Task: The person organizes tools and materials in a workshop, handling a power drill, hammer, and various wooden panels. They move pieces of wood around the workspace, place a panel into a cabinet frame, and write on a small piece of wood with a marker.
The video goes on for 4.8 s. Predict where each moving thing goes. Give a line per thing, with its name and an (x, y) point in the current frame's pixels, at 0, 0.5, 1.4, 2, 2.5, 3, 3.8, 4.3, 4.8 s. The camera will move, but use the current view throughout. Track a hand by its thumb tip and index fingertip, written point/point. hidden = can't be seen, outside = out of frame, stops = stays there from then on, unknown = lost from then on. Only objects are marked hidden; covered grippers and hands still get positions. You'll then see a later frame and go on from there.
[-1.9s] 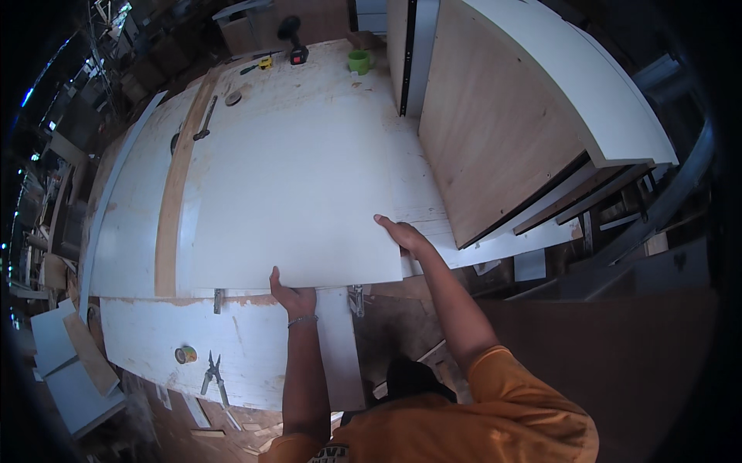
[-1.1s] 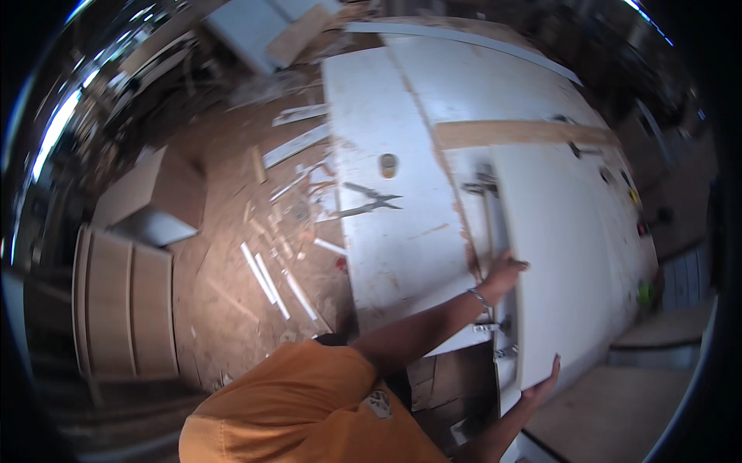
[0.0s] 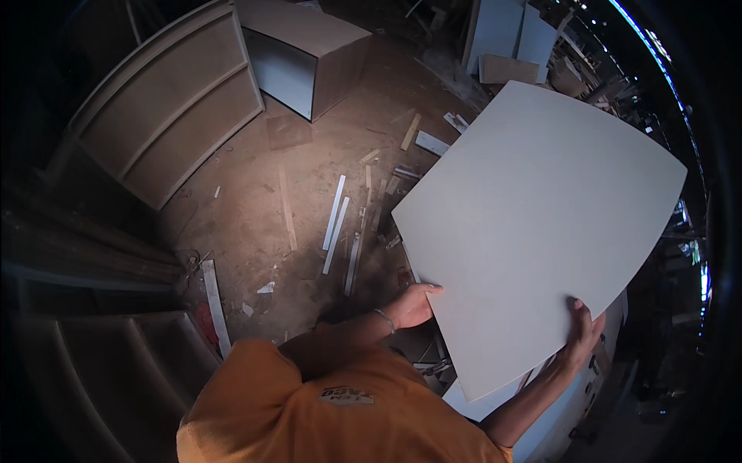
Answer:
large white cabinet door panel: (533, 226) (344, 124) (243, 133) (205, 149) (211, 141) (216, 131) (214, 121) stops
left hand: (437, 283)/(453, 286) (333, 139)/(347, 151) (219, 139)/(228, 128) (208, 265)/(212, 266) (292, 155)/(293, 155) (237, 146)/(240, 154) (282, 180)/(287, 183) (392, 244)/(386, 251) (491, 310)/(485, 316)
right hand: (581, 305)/(587, 290) (393, 130)/(387, 117) (248, 92)/(233, 95) (220, 107)/(213, 111) (224, 99)/(217, 102) (218, 92)/(213, 93) (210, 170)/(211, 171) (218, 275)/(223, 272) (438, 447)/(438, 442)

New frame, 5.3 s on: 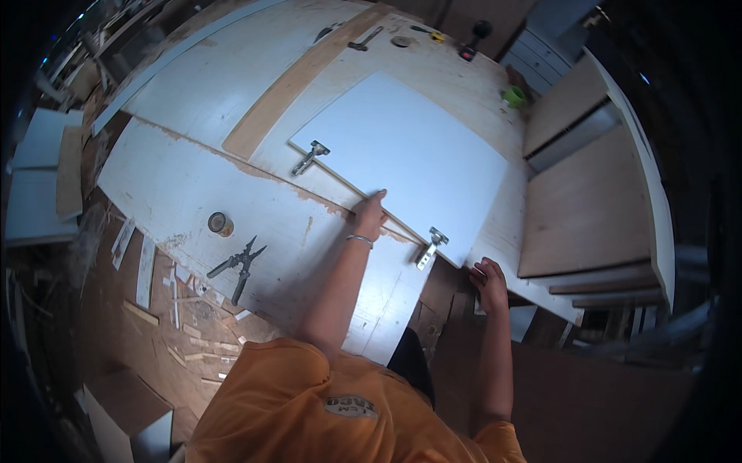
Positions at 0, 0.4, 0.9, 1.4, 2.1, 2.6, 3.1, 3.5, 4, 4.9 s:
stacked white door panels with hinges: (406, 156) (412, 160) (396, 163) (195, 453) outside outside outside outside outside outside
left hand: (381, 193)/(381, 196) (391, 177)/(390, 179) (384, 222)/(372, 206) (258, 456)/(253, 445) outside outside outside outside outside outside
right hand: (484, 261)/(480, 258) (495, 194)/(478, 192) (491, 209)/(469, 202) outside/(234, 398) (211, 456)/(208, 449) outside outside outside outside outside

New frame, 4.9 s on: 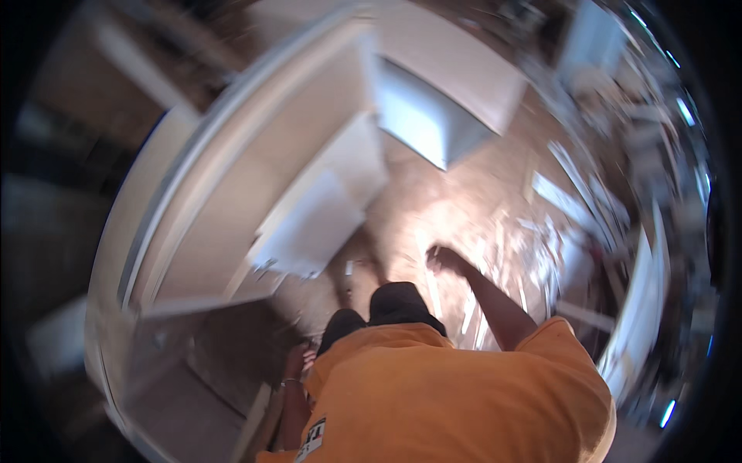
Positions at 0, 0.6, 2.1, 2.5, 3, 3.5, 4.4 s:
metal snips: hidden (608, 361) (612, 345) (569, 312) (539, 268) (603, 142) (642, 122)
small tin can: hidden (621, 342) (621, 342) (626, 329) (627, 256) (621, 199) (646, 128)
left hand: (305, 346)/(308, 346) (429, 282)/(423, 285) (601, 345)/(604, 337) (563, 313)/(556, 315) (541, 266)/(523, 263) (597, 150)/(593, 144) (638, 126)/(636, 128)
right hand: (434, 257)/(431, 256) (424, 410)/(421, 411) (610, 367)/(608, 366) (620, 324)/(622, 324) (623, 257)/(617, 244) (617, 199)/(613, 199) (640, 127)/(642, 131)

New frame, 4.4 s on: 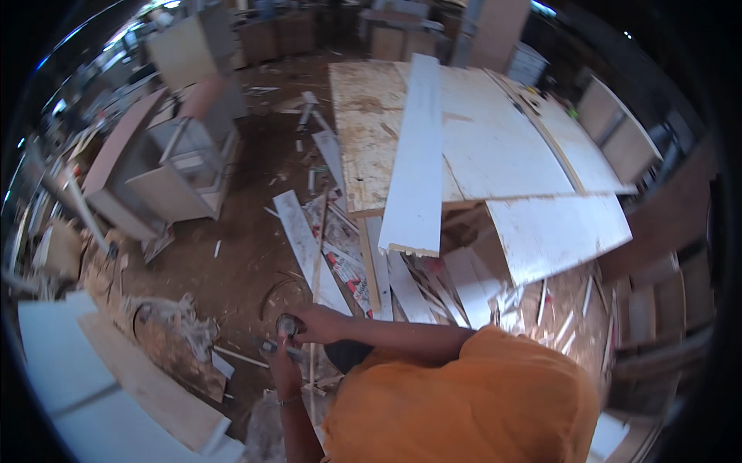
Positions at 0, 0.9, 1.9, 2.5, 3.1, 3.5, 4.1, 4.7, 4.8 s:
metal snips: (276, 347) (164, 203) (287, 41) (373, 24) (436, 45) (466, 59) (521, 77) (562, 96) (568, 98)
small tin can: (289, 328) (170, 210) (300, 47) (378, 35) (450, 39) (491, 47) (549, 84) (574, 107) (575, 110)
left hand: (284, 339)/(288, 334) (166, 210)/(170, 212) (289, 49)/(294, 49) (370, 26)/(375, 31) (401, 64)/(399, 66) (467, 62)/(466, 64) (499, 78)/(498, 79) (558, 96)/(560, 97) (565, 98)/(566, 100)
right hand: (296, 343)/(287, 321) (226, 167)/(232, 162) (304, 47)/(303, 50) (379, 34)/(382, 40) (449, 39)/(452, 43) (493, 47)/(493, 51) (551, 84)/(549, 85) (575, 106)/(574, 110) (576, 109)/(575, 113)

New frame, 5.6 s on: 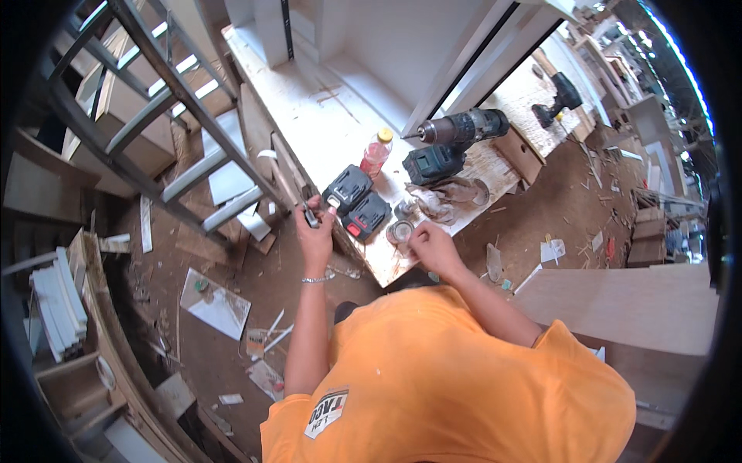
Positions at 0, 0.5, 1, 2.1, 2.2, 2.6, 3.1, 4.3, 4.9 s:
metal snips: (310, 214) (338, 170) (295, 214) (399, 235) (399, 234) (398, 235) (389, 243) (309, 170) (334, 154)
small bottle with white cap: (406, 211) (406, 211) (406, 211) (399, 231) stops
left hand: (335, 209)/(320, 203) (343, 188)/(335, 180) (299, 213)/(299, 216) (382, 259)/(374, 238) (378, 258)/(371, 236) (376, 255)/(367, 236) (370, 260)/(359, 242) (315, 187)/(295, 176) (309, 167)/(293, 149)
right hand: (403, 238)/(408, 236) (340, 248)/(375, 217) (420, 246)/(423, 226) (394, 243)/(397, 223) (395, 242)/(400, 221) (396, 238)/(392, 214) (400, 238)/(387, 216) (406, 237)/(407, 217) (407, 235)/(409, 223)

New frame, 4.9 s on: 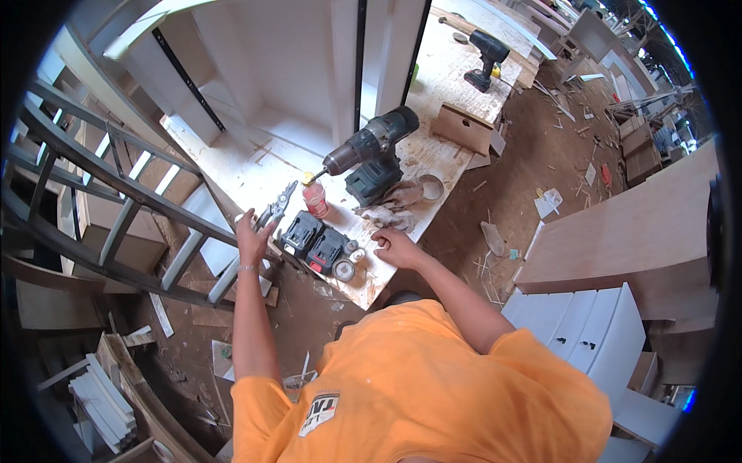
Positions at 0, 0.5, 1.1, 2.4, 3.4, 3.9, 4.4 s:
dirty rag: (388, 215) (385, 219) (413, 236) hidden hidden hidden hidden
black cordless drill: (486, 57) (486, 57) (486, 57) (556, 79) (573, 83) (569, 56) (544, 29)
long narrow white board: (516, 25) (516, 25) (516, 25) (516, 25) (516, 25) (519, 20) (524, 12)
left hand: (270, 222)/(252, 211) (317, 352)/(321, 354) (414, 268)/(422, 269) (550, 66)/(544, 72) (542, 55)/(539, 62) (541, 51)/(537, 53) (558, 47)/(552, 45)
right hand: (378, 252)/(376, 239) (387, 227)/(395, 213) (432, 256)/(418, 248) (548, 104)/(542, 96) (571, 96)/(569, 92) (570, 67)/(566, 62) (549, 39)/(546, 38)

